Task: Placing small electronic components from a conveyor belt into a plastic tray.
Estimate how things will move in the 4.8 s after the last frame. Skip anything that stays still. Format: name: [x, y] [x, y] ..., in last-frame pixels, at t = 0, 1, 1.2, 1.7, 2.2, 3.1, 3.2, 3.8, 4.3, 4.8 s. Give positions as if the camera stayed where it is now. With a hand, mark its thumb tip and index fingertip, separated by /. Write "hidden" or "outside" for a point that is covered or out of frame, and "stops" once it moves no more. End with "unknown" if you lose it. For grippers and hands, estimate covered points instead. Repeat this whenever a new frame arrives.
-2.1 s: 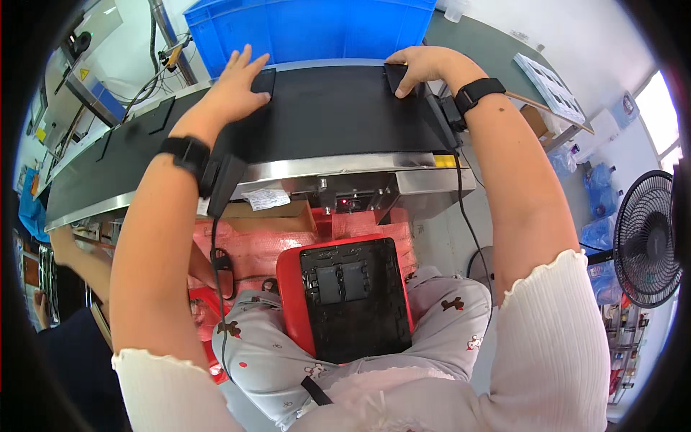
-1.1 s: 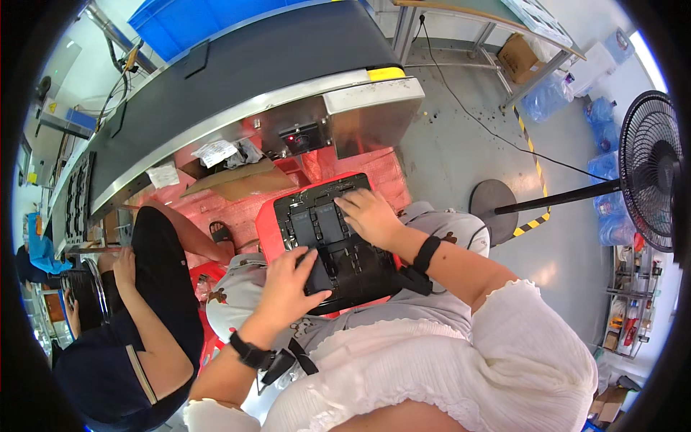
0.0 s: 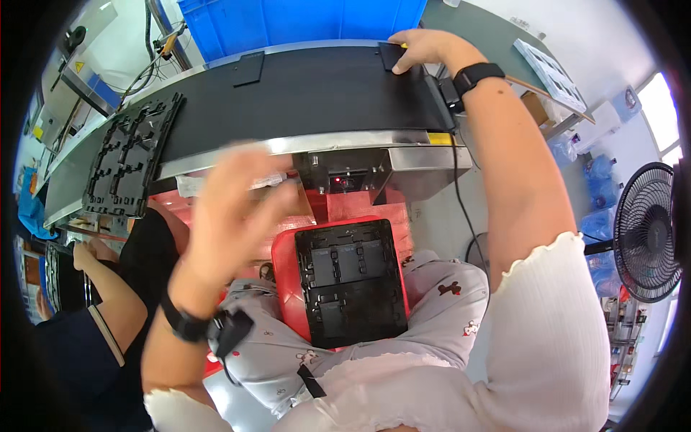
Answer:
flat black battery: [392, 57] [373, 296] [369, 302] [378, 302] hidden hidden hidden hidden hidden hidden
flat black battery: [248, 69] [367, 302] [352, 312] [354, 307] hidden hidden hidden hidden hidden hidden
black plastic tray: [132, 157] [132, 157] [132, 157] [132, 157] [347, 289] [347, 280] [349, 280] [350, 270] [349, 278] [349, 278]
bunch of flat black batteries: hidden hidden hidden hidden [119, 151] [119, 151] [119, 151] [119, 151] [119, 151] [266, 59]
left hand: [291, 196]/[289, 164] [363, 320]/[375, 266] [352, 325]/[356, 291] [325, 310]/[320, 288] [285, 304]/[290, 293] [299, 309]/[288, 306] [298, 310]/[287, 305] [230, 308]/[221, 306] [248, 306]/[238, 303] [245, 302]/[237, 301]
right hand: [399, 72]/[393, 42] [379, 305]/[373, 291] [385, 318]/[377, 305] [386, 188]/[384, 144] [327, 364]/[313, 342] [370, 286]/[372, 274] [379, 272]/[385, 258] [394, 276]/[397, 268] [326, 234]/[312, 197] [305, 62]/[298, 37]

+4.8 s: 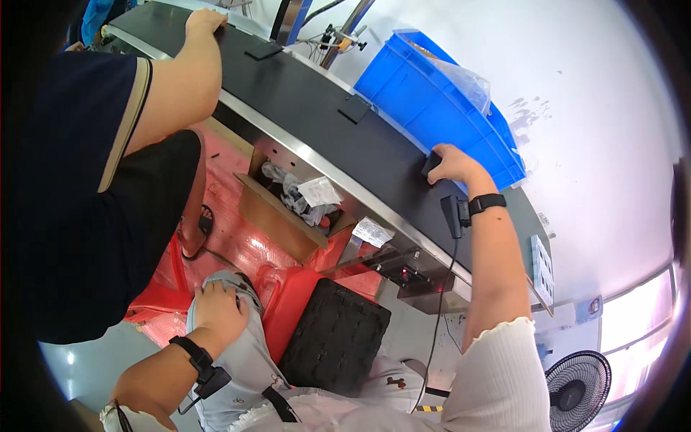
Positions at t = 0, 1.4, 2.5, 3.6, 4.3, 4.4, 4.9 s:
bunch of flat black batteries: [432, 164] [454, 201] [454, 193] [490, 251] [494, 240] [497, 243] [484, 248]
flat black battery: hidden hidden hidden [444, 162] [474, 185] [472, 183] [440, 171]
left hand: [240, 302]/[228, 294] [242, 300]/[231, 294] [239, 301]/[230, 292] [406, 224]/[418, 208] [474, 197]/[480, 169] [471, 196]/[480, 169] [446, 191]/[439, 154]
right hand: [433, 179]/[434, 152] [440, 193]/[460, 186] [442, 204]/[454, 176] [480, 233]/[473, 240] [490, 224]/[479, 221] [490, 226]/[481, 224] [467, 232]/[465, 227]

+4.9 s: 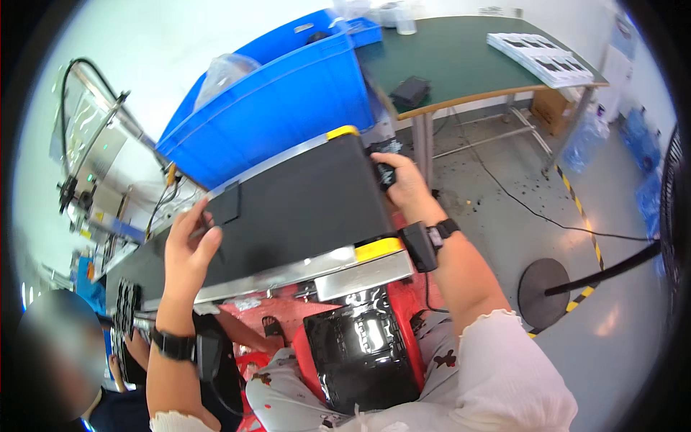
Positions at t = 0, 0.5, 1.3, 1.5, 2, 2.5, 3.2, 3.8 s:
bunch of flat black batteries: [384, 162] [460, 197] [444, 337] [407, 345] [359, 330] [363, 328] [379, 334] hidden
flat black battery: [203, 225] [261, 184] [320, 374] [331, 342] stops
flat black battery: [225, 204] [275, 181] hidden hidden hidden hidden hidden hidden
left hand: [219, 231]/[206, 201] [278, 198]/[278, 165] [331, 386]/[322, 352] [341, 356]/[329, 328] [341, 352]/[333, 322] [340, 351]/[329, 319] [360, 396]/[350, 371] [363, 387]/[357, 365]
right hand: [376, 154]/[372, 150] [459, 185]/[446, 184] [444, 347]/[437, 338] [407, 350]/[406, 349] [374, 323]/[356, 306] [375, 318]/[348, 307] [385, 350]/[379, 317] [392, 374]/[387, 345]

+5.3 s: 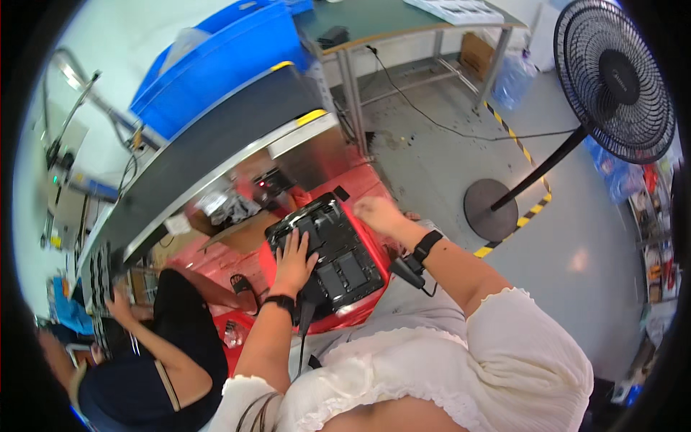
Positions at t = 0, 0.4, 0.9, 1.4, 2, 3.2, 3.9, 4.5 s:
flat black battery: [341, 193] [341, 193] [337, 198] [391, 155] [355, 254] [297, 309] [297, 308] [305, 302]
left hand: [316, 256]/[305, 234] [306, 286]/[293, 264] [262, 301]/[251, 278] [308, 285]/[294, 259] [303, 285]/[293, 256] [295, 313]/[315, 285] [293, 308]/[320, 286] [300, 303]/[326, 281]
right hand: [356, 212]/[355, 208] [368, 209]/[368, 208] [342, 204]/[345, 203] [399, 165]/[388, 164] [374, 222]/[347, 257] [324, 316]/[307, 320] [335, 331]/[305, 317] [332, 334]/[314, 321]

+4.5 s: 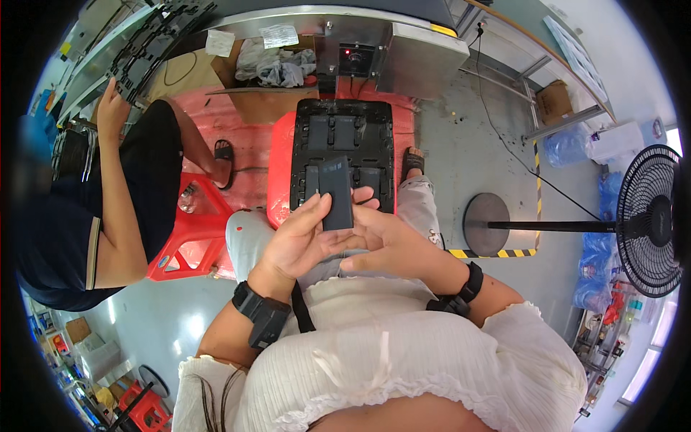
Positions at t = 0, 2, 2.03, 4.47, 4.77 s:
black plastic tray: [157, 45] [313, 170] [312, 171] [342, 161] [342, 161]
left hand: [324, 191]/[358, 183] [224, 229]/[236, 213] [233, 225]/[246, 211] [204, 259]/[204, 259] [234, 220]/[238, 204]
right hand: [343, 246]/[323, 222] [391, 173]/[373, 184] [392, 173]/[374, 186] [443, 297]/[440, 294] [527, 254]/[498, 247]

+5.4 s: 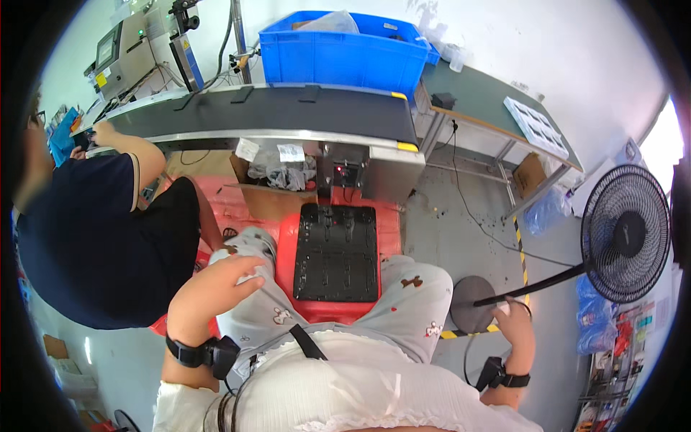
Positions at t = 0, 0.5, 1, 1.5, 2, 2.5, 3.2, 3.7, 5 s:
flat black battery: [309, 94] [309, 94] [386, 105] [356, 210] [339, 242] [332, 234] stops
flat black battery: [242, 95] [242, 95] [315, 101] [305, 195] [314, 240] stops
flat black battery: [184, 102] [184, 102] [184, 102] [184, 102] [184, 102] [184, 102] [353, 171] [358, 235] [348, 250]
flat black battery: hidden hidden [210, 87] [210, 87] [210, 87] [210, 87] [299, 96] [319, 145] [305, 295]
left hand: [260, 285]/[260, 265] [260, 141]/[260, 129] [312, 116]/[324, 95] [303, 220]/[320, 177] [318, 258]/[321, 235] [316, 250]/[325, 233] [303, 106]/[306, 92] [313, 171]/[318, 136] [306, 303]/[312, 284]
right hand: [499, 310]/[509, 302] [491, 227]/[495, 227] [396, 121]/[393, 101] [356, 224]/[344, 208] [341, 267]/[335, 245] [346, 93]/[342, 74] [369, 170]/[358, 161] [350, 245]/[353, 226] [361, 181]/[356, 165]

